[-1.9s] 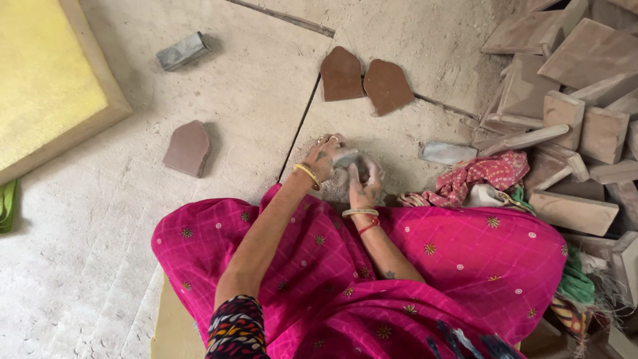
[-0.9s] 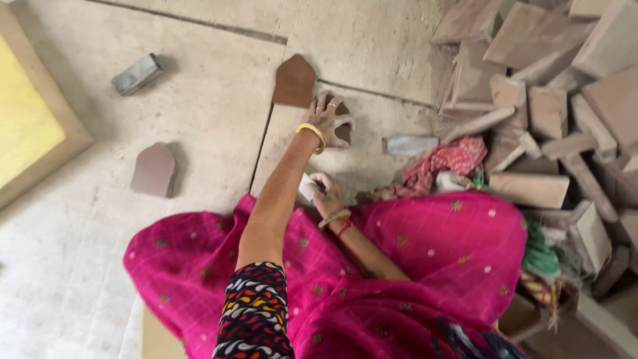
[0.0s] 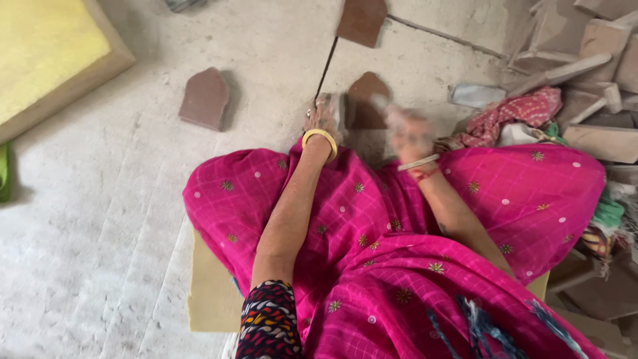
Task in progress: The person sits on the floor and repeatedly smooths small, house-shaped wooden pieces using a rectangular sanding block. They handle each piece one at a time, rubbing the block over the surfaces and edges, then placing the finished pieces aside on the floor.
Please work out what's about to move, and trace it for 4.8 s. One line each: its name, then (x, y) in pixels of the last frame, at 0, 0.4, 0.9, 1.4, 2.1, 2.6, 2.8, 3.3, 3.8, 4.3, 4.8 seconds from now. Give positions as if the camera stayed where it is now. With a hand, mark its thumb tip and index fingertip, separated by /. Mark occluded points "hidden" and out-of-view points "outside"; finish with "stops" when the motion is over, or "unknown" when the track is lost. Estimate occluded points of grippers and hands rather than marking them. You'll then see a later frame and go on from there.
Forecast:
gray rectangular sanding block: (389, 113) (368, 122) (357, 123) (370, 83) (380, 107) (363, 75) (351, 116) (362, 77) (371, 114) (361, 81) (349, 104)
left hand: (344, 133)/(334, 96) (343, 138)/(335, 93) (342, 141)/(330, 88) (355, 142)/(332, 87) (354, 142)/(346, 91) (344, 134)/(315, 81) (338, 136)/(318, 82) (344, 137)/(317, 83) (347, 137)/(321, 82) (339, 139)/(318, 81) (336, 106)/(330, 81)
right hand: (392, 121)/(383, 111) (363, 139)/(361, 124) (367, 130)/(347, 117) (368, 115)/(363, 95) (372, 130)/(372, 107) (356, 106)/(352, 84) (357, 127)/(343, 109) (360, 111)/(357, 90) (365, 121)/(364, 97) (352, 123)/(346, 102) (338, 125)/(340, 97)

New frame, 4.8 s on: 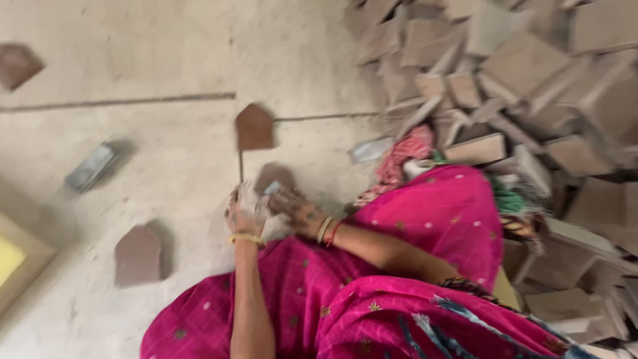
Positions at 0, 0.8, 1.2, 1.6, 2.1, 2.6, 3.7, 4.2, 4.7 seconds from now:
gray rectangular sanding block: (276, 192) (282, 198) (282, 195) (283, 192) (282, 191) (283, 192) (279, 164) (270, 183) (281, 158)
left hand: (267, 197)/(252, 178) outside outside outside (354, 235)/(349, 203) (257, 266)/(245, 261) (277, 218)/(258, 198) stops
right hand: (274, 214)/(265, 190) (287, 217)/(284, 202) (292, 219)/(290, 211) (294, 217)/(294, 212) (299, 210)/(300, 204) (302, 209)/(299, 200) (285, 200)/(279, 181) (283, 207)/(267, 188) (288, 200)/(279, 182)

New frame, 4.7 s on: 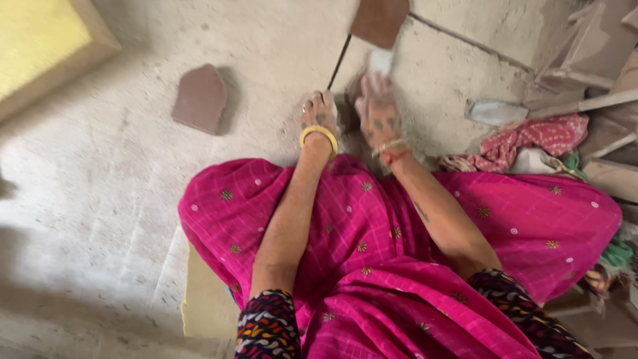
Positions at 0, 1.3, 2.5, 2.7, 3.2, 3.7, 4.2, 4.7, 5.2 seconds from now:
brown house-shaped wooden piece: (359, 102) (359, 102) (364, 92) (375, 100) (375, 100) (375, 100) (375, 100) (366, 105) (364, 102)
gray rectangular sanding block: (380, 67) (356, 104) (374, 103) (367, 107) (348, 113) (377, 74) (380, 98) (368, 103) (382, 88)
left hand: (339, 125)/(327, 93) (331, 103)/(328, 81) (354, 114)/(331, 70) (358, 136)/(338, 112) (336, 133)/(331, 121) (340, 136)/(332, 107) (349, 140)/(339, 104) (350, 134)/(336, 101) (350, 119)/(341, 93)
right hand: (361, 118)/(363, 93) (349, 129)/(360, 85) (386, 124)/(380, 95) (379, 129)/(370, 105) (350, 137)/(350, 104) (357, 119)/(372, 83) (361, 123)/(384, 90) (354, 130)/(370, 97) (354, 118)/(381, 85)

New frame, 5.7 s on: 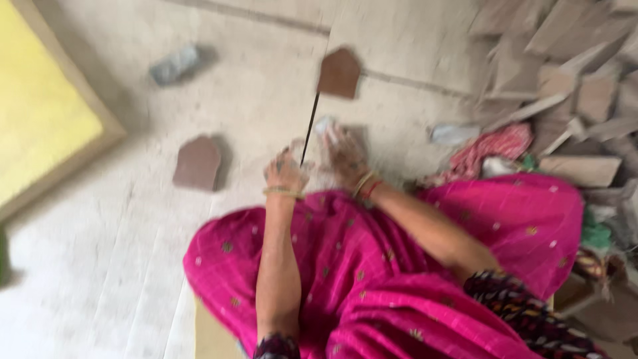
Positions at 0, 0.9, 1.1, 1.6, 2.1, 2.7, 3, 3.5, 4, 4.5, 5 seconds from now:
brown house-shaped wooden piece: (347, 146) (347, 146) (347, 146) (347, 146) (347, 146) (347, 146) (347, 146) (342, 147) (330, 158) (336, 156) (342, 148)
gray rectangular sanding block: (327, 131) (358, 152) (367, 127) (339, 163) (335, 129) (341, 167) (329, 149) (353, 133) (337, 148) (351, 141) (363, 141)
left hand: (313, 164)/(300, 141) (280, 158)/(263, 140) (280, 156)/(263, 138) (281, 159)/(265, 141) (284, 158)/(266, 138) (282, 163)/(267, 144) (292, 160)/(280, 144) (327, 166)/(326, 132) (323, 179)/(311, 138) (336, 174)/(316, 148) (342, 150)/(328, 146)
right hand: (321, 167)/(329, 128) (339, 175)/(359, 137) (344, 169)/(364, 134) (345, 189)/(338, 154) (337, 170)/(337, 137) (343, 197)/(335, 158) (340, 171)/(326, 137) (342, 177)/(352, 143) (325, 180)/(337, 144) (338, 157)/(352, 131) (368, 141)/(367, 127)

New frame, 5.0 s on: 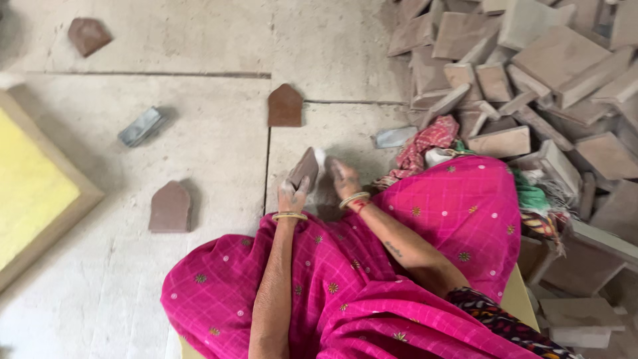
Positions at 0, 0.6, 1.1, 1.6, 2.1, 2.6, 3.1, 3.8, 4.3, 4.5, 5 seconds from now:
brown house-shaped wooden piece: (304, 172) (318, 184) (313, 180) (317, 177) (313, 179) (314, 177) (318, 168) (313, 178) (306, 177) (316, 177) (317, 191)
gray rectangular sanding block: (323, 162) (321, 162) (308, 168) (329, 155) (325, 164) (323, 160) (360, 155) (306, 168) (312, 161) (314, 171) (317, 174)
left hand: (308, 174)/(296, 174) (312, 189)/(307, 171) (313, 186)/(311, 178) (319, 183)/(313, 176) (321, 185)/(323, 179) (323, 186)/(323, 178) (326, 175)/(323, 163) (319, 190)/(313, 172) (317, 182)/(313, 170) (323, 185)/(318, 172) (330, 198)/(324, 183)
right hand: (328, 161)/(324, 149) (337, 186)/(322, 163) (327, 182)/(318, 168) (346, 173)/(335, 157) (341, 177)/(328, 166) (339, 175)/(324, 166) (362, 160)/(357, 148) (330, 180)/(312, 170) (326, 174)/(318, 162) (327, 183)/(322, 171) (316, 182)/(321, 165)

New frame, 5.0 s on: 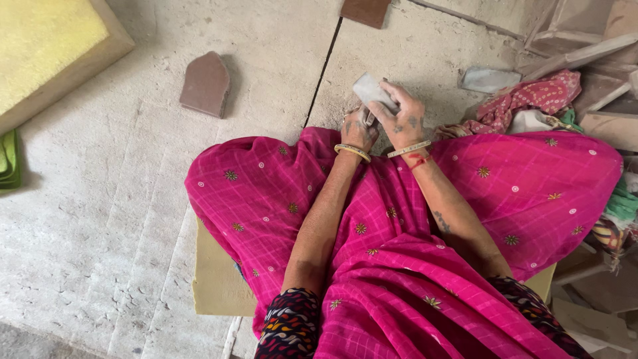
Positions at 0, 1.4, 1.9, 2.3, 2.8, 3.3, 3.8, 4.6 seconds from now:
brown house-shaped wooden piece: (368, 116) (369, 112) (381, 111) (369, 109) (377, 114) (380, 111) (371, 112) (374, 116)
gray rectangular sanding block: (374, 95) (374, 80) (387, 75) (376, 76) (396, 85) (394, 78) (385, 86) (384, 85)
left hand: (375, 127)/(374, 107) (369, 123)/(373, 94) (375, 125)/(379, 107) (372, 121)/(378, 92) (375, 125)/(379, 107) (386, 121)/(389, 107) (381, 121)/(385, 113) (374, 126)/(385, 110)
right hand: (370, 105)/(381, 86) (371, 87)/(384, 68) (380, 88)/(391, 72) (376, 79)/(388, 60) (397, 92)/(401, 82) (393, 87)/(404, 71) (383, 88)/(393, 75) (382, 90)/(394, 79)

